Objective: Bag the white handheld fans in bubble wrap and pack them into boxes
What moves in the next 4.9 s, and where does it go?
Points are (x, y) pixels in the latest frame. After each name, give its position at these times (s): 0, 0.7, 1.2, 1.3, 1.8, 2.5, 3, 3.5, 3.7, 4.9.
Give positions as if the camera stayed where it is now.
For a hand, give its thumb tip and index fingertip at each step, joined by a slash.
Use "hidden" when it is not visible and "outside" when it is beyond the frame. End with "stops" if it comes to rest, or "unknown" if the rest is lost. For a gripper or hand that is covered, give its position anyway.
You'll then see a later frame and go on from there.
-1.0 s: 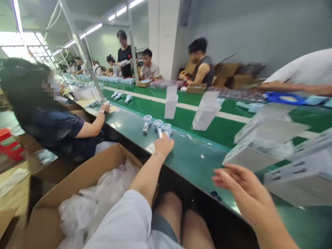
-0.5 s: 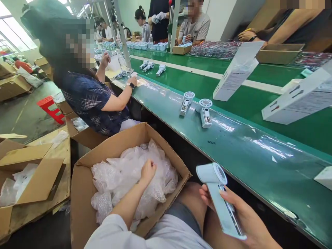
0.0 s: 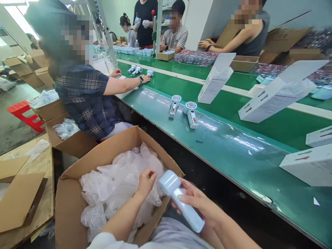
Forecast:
pale blue-white handheld fan: (181, 201) (178, 204) (195, 221) (204, 211) (238, 180) (261, 153) stops
pale blue-white handheld fan: (191, 115) (191, 115) (191, 115) (191, 115) (191, 115) (192, 114) (175, 194) (181, 205) (187, 202) (192, 213)
bubble wrap bag: (155, 188) (153, 179) (184, 205) (204, 209) (234, 178) (262, 156) stops
bubble wrap bag: hidden hidden hidden hidden hidden (146, 147) (153, 159) (164, 176) (166, 176) (171, 184)
left hand: (155, 174)/(156, 176) (167, 203)/(171, 208) (184, 197)/(184, 204) (185, 197)/(185, 204) (174, 170)/(169, 173) (149, 145)/(148, 149) (155, 146)/(149, 152) (159, 184)/(162, 185) (174, 199)/(168, 185) (187, 213)/(191, 215)
right hand: (179, 196)/(172, 179) (174, 195)/(179, 192) (194, 207)/(209, 221) (223, 218)/(243, 233) (233, 174)/(230, 157) (190, 110)/(205, 101) (181, 198)/(168, 162) (187, 208)/(171, 193) (193, 206)/(179, 193) (191, 203)/(193, 204)

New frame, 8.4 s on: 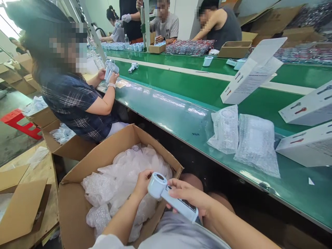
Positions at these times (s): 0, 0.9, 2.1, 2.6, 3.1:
pale blue-white handheld fan: (171, 197) (207, 220) outside outside outside
bubble wrap bag: (148, 194) (176, 166) outside outside outside
left hand: (156, 176)/(157, 175) (180, 210)/(191, 208) outside outside unknown
right hand: (170, 192)/(164, 185) (200, 204)/(196, 197) outside outside outside

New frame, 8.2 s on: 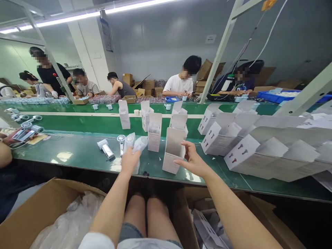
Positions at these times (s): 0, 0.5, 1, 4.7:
pale blue-white handheld fan: (139, 147) (172, 140) (173, 145) hidden
pale blue-white handheld fan: (129, 143) hidden hidden (136, 148)
bubble wrap bag: (139, 147) (173, 139) (175, 143) hidden
bubble wrap bag: (129, 143) hidden hidden (137, 149)
white fan product box: (173, 154) (164, 155) (166, 153) (115, 114)
left hand: (138, 151)/(133, 148) (156, 145)/(162, 142) (171, 136)/(179, 134) (139, 157)/(135, 149)
right hand: (174, 160)/(179, 145) (171, 156)/(175, 141) (172, 156)/(176, 142) (317, 236)/(313, 237)

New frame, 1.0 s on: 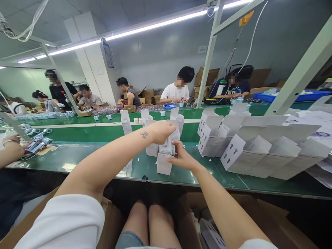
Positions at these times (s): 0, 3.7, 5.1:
white fan product box: (165, 159) (118, 127) (118, 127)
white fan product box: hidden (267, 225) (145, 160)
left hand: (163, 140)/(171, 138) (139, 162)/(135, 156) (148, 151)/(153, 146)
right hand: (167, 159)/(170, 146) (308, 230)/(308, 234) (145, 162)/(150, 147)

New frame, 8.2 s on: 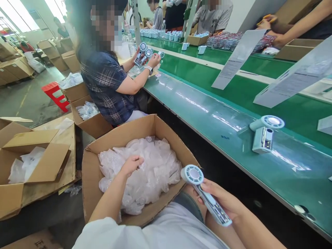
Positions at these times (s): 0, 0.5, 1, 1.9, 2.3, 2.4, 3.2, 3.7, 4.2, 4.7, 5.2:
pale blue-white handheld fan: (205, 194) (201, 190) (190, 191) (187, 206) (192, 208) (193, 207) (207, 210) (298, 221) (317, 164) (298, 164) (298, 164)
pale blue-white handheld fan: (265, 133) (265, 133) (265, 133) (265, 133) (265, 133) (265, 133) (265, 133) (265, 133) (265, 133) (264, 129) (220, 186)
bubble wrap bag: hidden hidden (140, 202) (159, 183) (160, 171) (167, 163) (202, 200) (289, 218) (315, 164) (298, 164) (298, 164)
bubble wrap bag: hidden hidden hidden hidden hidden hidden hidden hidden hidden (163, 144) (147, 166)
left hand: (144, 160)/(141, 165) (151, 172)/(149, 167) (143, 197)/(146, 192) (164, 182)/(164, 184) (170, 192)/(175, 192) (177, 201)/(183, 201) (199, 205)/(200, 205) (186, 161)/(189, 163) (166, 146)/(169, 143) (162, 142)/(158, 144) (151, 168)/(148, 167)
right hand: (200, 184)/(193, 182) (194, 184)/(193, 181) (187, 187)/(186, 185) (186, 205)/(177, 192) (192, 201)/(188, 189) (193, 198)/(189, 186) (248, 228)/(247, 239) (323, 223)/(306, 192) (301, 157)/(315, 147) (253, 134)/(281, 118) (223, 188)/(213, 174)

